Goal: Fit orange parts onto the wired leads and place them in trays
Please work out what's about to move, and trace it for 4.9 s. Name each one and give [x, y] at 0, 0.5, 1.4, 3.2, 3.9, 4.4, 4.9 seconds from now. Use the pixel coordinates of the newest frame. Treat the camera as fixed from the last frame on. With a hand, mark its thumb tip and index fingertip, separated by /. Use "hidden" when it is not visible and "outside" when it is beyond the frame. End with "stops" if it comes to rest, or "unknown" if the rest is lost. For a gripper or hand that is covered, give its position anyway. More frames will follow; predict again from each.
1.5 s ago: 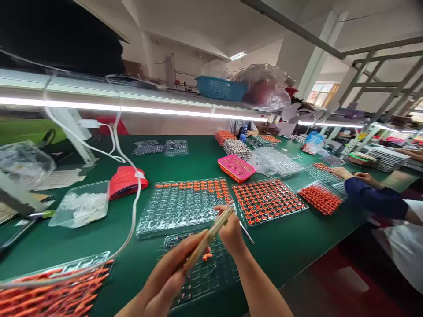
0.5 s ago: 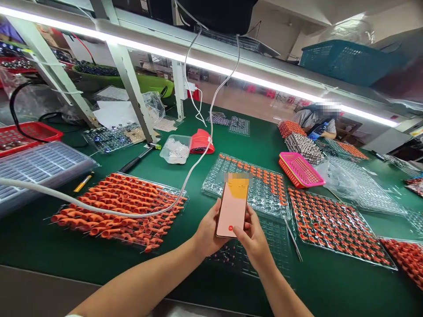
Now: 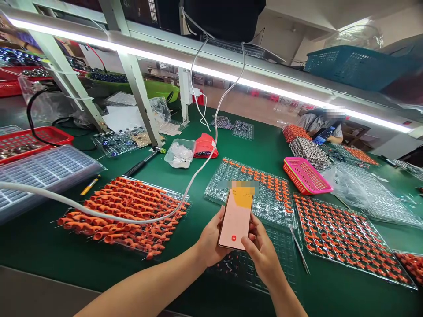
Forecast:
smartphone: [237, 217] [236, 218] [234, 217] [152, 158] stops
left hand: [226, 207]/[249, 212] [228, 207]/[251, 215] [225, 204]/[248, 213] [146, 148]/[152, 150] unknown
right hand: [245, 234]/[247, 212] [245, 238]/[248, 213] [263, 231]/[264, 209] unknown

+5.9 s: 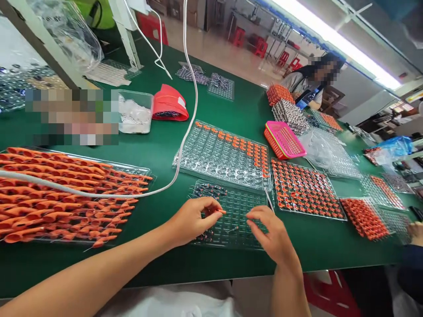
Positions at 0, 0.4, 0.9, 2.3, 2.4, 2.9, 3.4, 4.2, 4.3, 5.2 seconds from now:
small orange part with wire lead: [217, 211] [215, 212] hidden hidden hidden [201, 203] [214, 197] stops
left hand: [221, 214]/[222, 216] [219, 210]/[222, 210] [220, 205]/[214, 214] [218, 206]/[213, 211] [217, 206]/[213, 211] [215, 206]/[209, 211] [214, 200]/[220, 199] [218, 199]/[220, 198] stops
right hand: [249, 222]/[243, 218] [238, 229]/[236, 232] [227, 221]/[219, 220] [226, 212]/[222, 213] [226, 211]/[223, 213] [228, 209]/[225, 213] [235, 206]/[231, 206] [232, 207]/[229, 206] stops

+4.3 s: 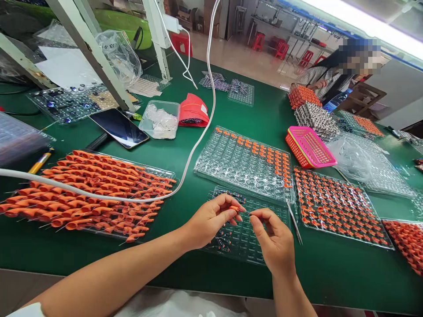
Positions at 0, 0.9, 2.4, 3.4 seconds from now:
small orange part with wire lead: [237, 210] [235, 210] [238, 217] [241, 220]
left hand: [239, 209]/[241, 210] [240, 211]/[242, 211] [242, 220]/[241, 217] [240, 222]/[243, 221]
right hand: [254, 219]/[250, 218] [254, 219]/[250, 221] [251, 224]/[248, 222] [248, 226]/[245, 221]

